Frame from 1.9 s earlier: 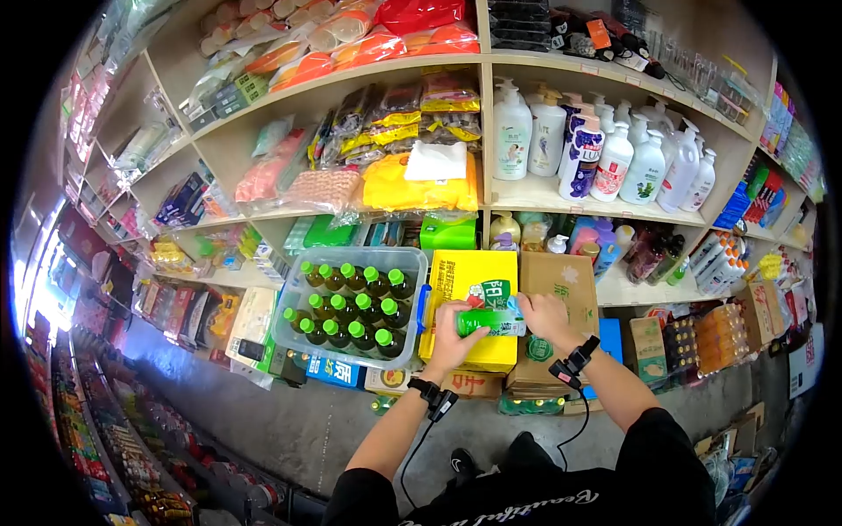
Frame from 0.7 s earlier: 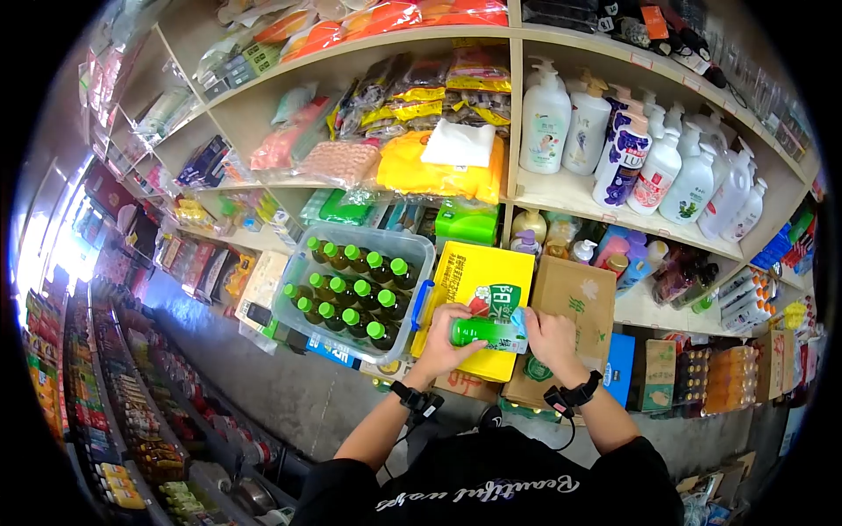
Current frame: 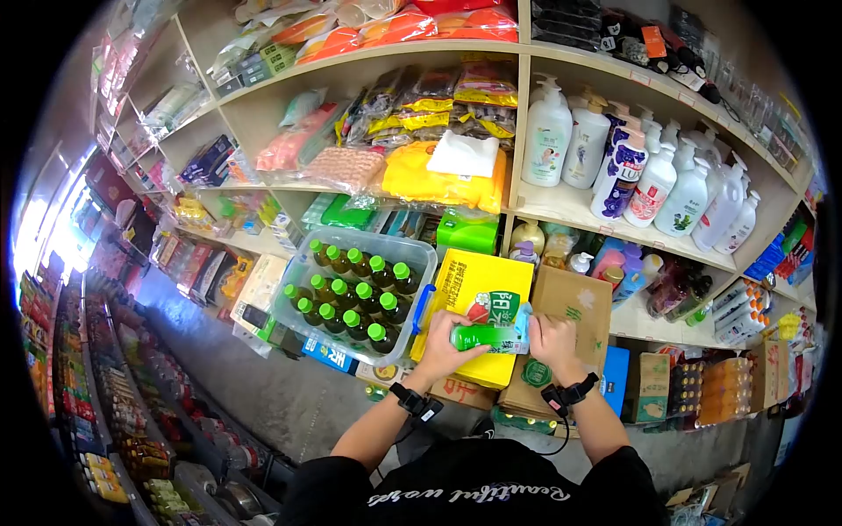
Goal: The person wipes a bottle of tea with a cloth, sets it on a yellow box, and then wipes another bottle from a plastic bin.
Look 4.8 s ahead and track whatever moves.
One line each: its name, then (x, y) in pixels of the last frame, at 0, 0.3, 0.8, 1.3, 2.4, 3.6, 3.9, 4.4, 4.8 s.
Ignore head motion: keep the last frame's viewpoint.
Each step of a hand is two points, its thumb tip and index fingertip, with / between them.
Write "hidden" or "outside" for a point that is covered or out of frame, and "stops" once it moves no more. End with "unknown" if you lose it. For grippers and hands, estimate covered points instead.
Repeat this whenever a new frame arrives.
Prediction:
right hand: (531, 318)/(533, 322) (528, 316)/(531, 317) (523, 300)/(530, 312) (528, 322)/(531, 322) (526, 312)/(531, 317) stops

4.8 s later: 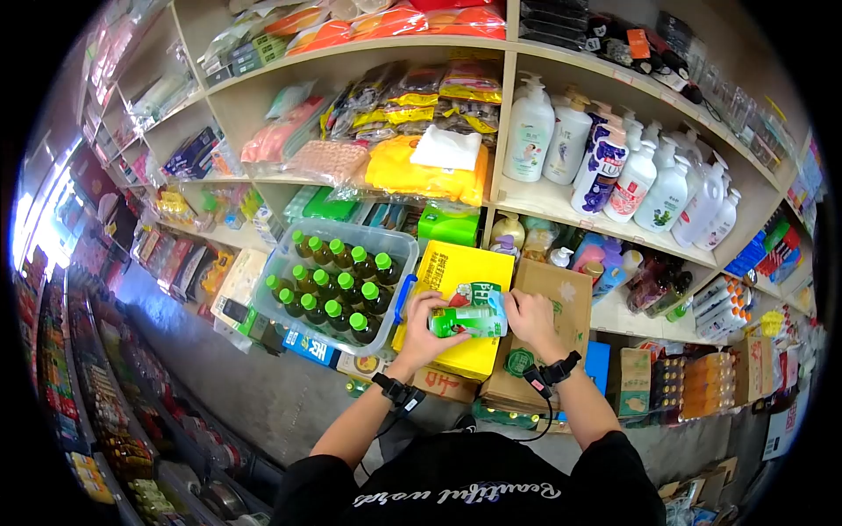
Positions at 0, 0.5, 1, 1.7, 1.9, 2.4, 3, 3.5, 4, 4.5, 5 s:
green-labeled tea bottle: (463, 321) (461, 310) (468, 313) (462, 330) (461, 335) (463, 336) (462, 343) (464, 341) (460, 345) stops
blue cloth: (497, 310) (500, 332) (526, 298) (503, 312) (503, 312) (507, 318) (481, 311) (514, 317) (482, 327) (477, 315) (486, 330)
left hand: (465, 333)/(446, 307) (453, 328)/(440, 321) (471, 339)/(456, 308) (469, 345)/(466, 311) (469, 347)/(463, 313) (468, 350)/(465, 313) (479, 352)/(465, 317) (478, 357)/(465, 320) stops
right hand: (505, 296)/(512, 307) (497, 327)/(514, 333) (540, 287)/(534, 299) (500, 320)/(504, 303) (498, 327)/(505, 302) (502, 328)/(515, 316) (494, 326)/(496, 311) (531, 321)/(524, 301) (480, 338)/(483, 309) (484, 313)/(495, 319) (492, 310)/(497, 319)

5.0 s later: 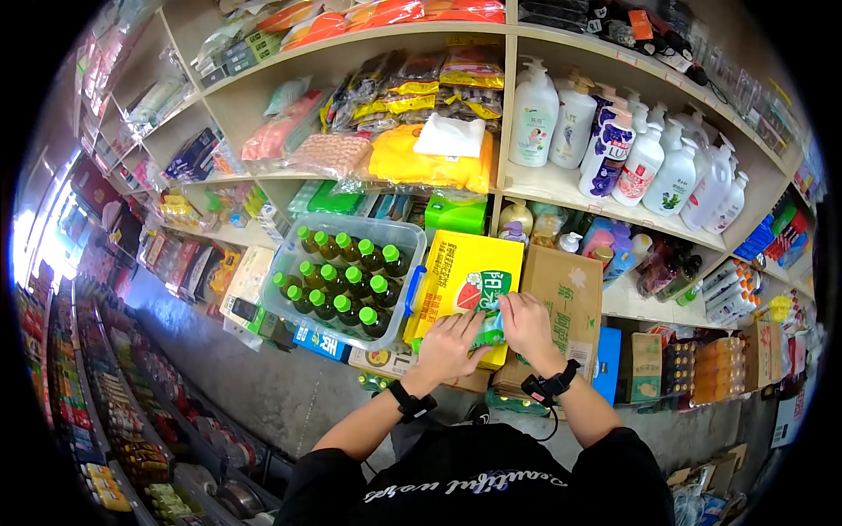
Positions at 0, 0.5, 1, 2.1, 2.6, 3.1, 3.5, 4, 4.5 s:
green-labeled tea bottle: (471, 338) (476, 332) (470, 338) (464, 335) (433, 339) (242, 228) (265, 235) (290, 255) hidden
blue cloth: (497, 320) (503, 312) (488, 332) (508, 310) (562, 305) (567, 313) (565, 323) (558, 331) (568, 340)
left hand: (489, 348)/(480, 313) (483, 347)/(487, 318) (484, 357)/(469, 323) (457, 358)/(455, 316) (421, 360)/(409, 317) (246, 231)/(233, 209) (272, 234)/(264, 221) (300, 268)/(289, 246) (310, 256)/(308, 251)
right hand: (503, 300)/(508, 308) (510, 296)/(515, 309) (494, 333)/(497, 324) (522, 289)/(510, 304) (585, 282)/(570, 278) (596, 289)/(577, 283) (596, 299)/(579, 292) (587, 304)/(570, 297) (596, 319)/(580, 308)

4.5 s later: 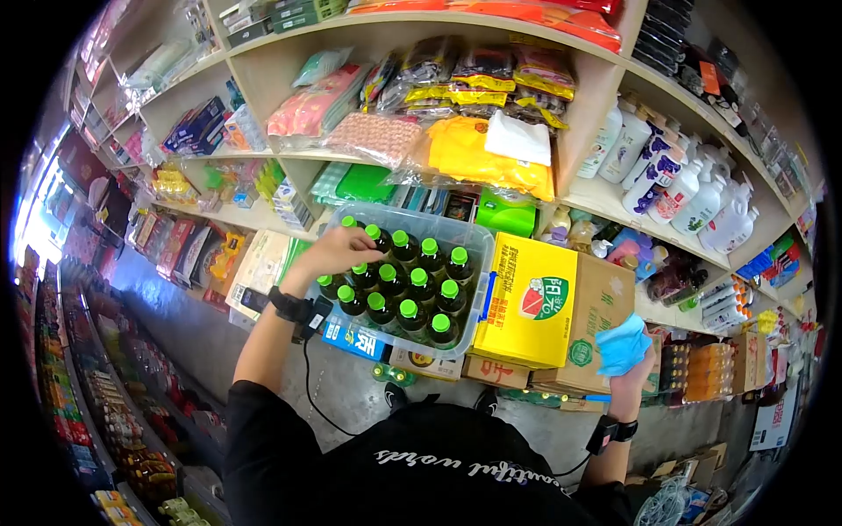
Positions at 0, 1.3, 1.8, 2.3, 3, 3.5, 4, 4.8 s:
blue cloth: (622, 346) (640, 339) (630, 312) (616, 300) (577, 309) (579, 310) (583, 307) (566, 296)
green-labeled tea bottle: (459, 264) (529, 241) (536, 311) (548, 322) (548, 330) (548, 331) (546, 328) (543, 323)
left hand: (379, 258)/(370, 250) (489, 245)/(476, 230) (497, 337)/(485, 325) (532, 361)/(516, 322) (545, 344)/(541, 315) (545, 345)/(542, 315) (544, 343)/(536, 313) (544, 339)/(534, 313)
right hand: (647, 329)/(633, 319) (668, 329)/(653, 315) (655, 302)/(641, 289) (638, 291)/(626, 278) (586, 301)/(577, 297) (578, 312)/(585, 313) (585, 314)/(590, 302) (568, 301)/(576, 287)

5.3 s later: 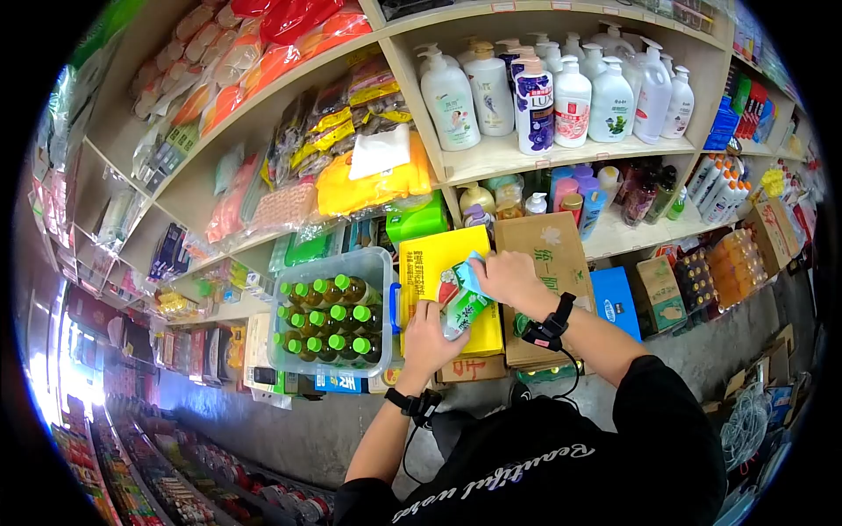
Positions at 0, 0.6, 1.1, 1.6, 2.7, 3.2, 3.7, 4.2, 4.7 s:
blue cloth: (470, 275) (481, 281) (492, 288) stops
right hand: (472, 262)/(491, 275) (480, 274)/(493, 274) (482, 271)/(500, 287) (482, 267)/(501, 286) (481, 267)/(504, 285) (484, 266)/(502, 287) (483, 265)/(505, 286) (488, 272)/(495, 271) (484, 268)/(506, 279)

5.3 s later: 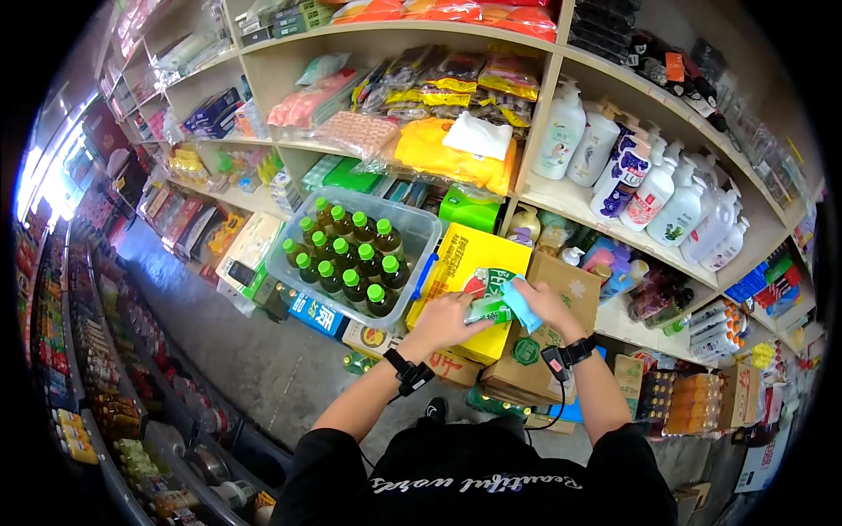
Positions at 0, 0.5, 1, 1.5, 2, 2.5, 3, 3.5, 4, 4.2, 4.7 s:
right hand: (517, 281)/(523, 305) (513, 280)/(530, 295) (521, 283)/(532, 303) (523, 284)/(531, 301) (522, 285)/(532, 305) (548, 275)/(558, 279) (684, 525)/(703, 516) unknown

